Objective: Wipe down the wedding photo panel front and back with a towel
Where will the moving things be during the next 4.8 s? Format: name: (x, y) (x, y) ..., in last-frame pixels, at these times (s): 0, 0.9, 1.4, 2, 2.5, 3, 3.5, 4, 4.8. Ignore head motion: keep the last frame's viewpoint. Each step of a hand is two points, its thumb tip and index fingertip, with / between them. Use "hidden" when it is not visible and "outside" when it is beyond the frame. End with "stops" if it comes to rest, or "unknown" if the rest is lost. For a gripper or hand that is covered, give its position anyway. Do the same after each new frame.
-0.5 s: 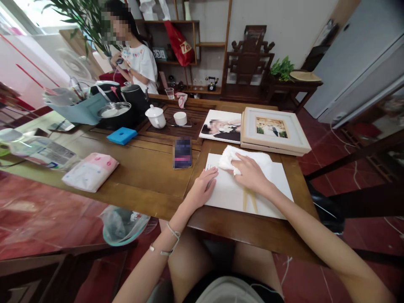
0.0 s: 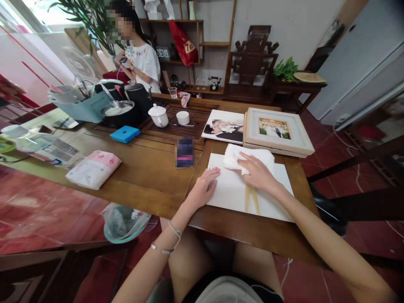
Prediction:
white towel: (249, 160) (274, 167) (284, 206) (289, 203) (274, 165) (270, 204) (262, 172) (254, 174) (249, 170)
right hand: (245, 173)/(236, 171) (265, 177)/(259, 160) (286, 225)/(266, 203) (285, 222)/(265, 200) (263, 173)/(257, 160) (269, 222)/(254, 197) (253, 183)/(246, 174) (249, 187)/(239, 173) (235, 186)/(231, 167)

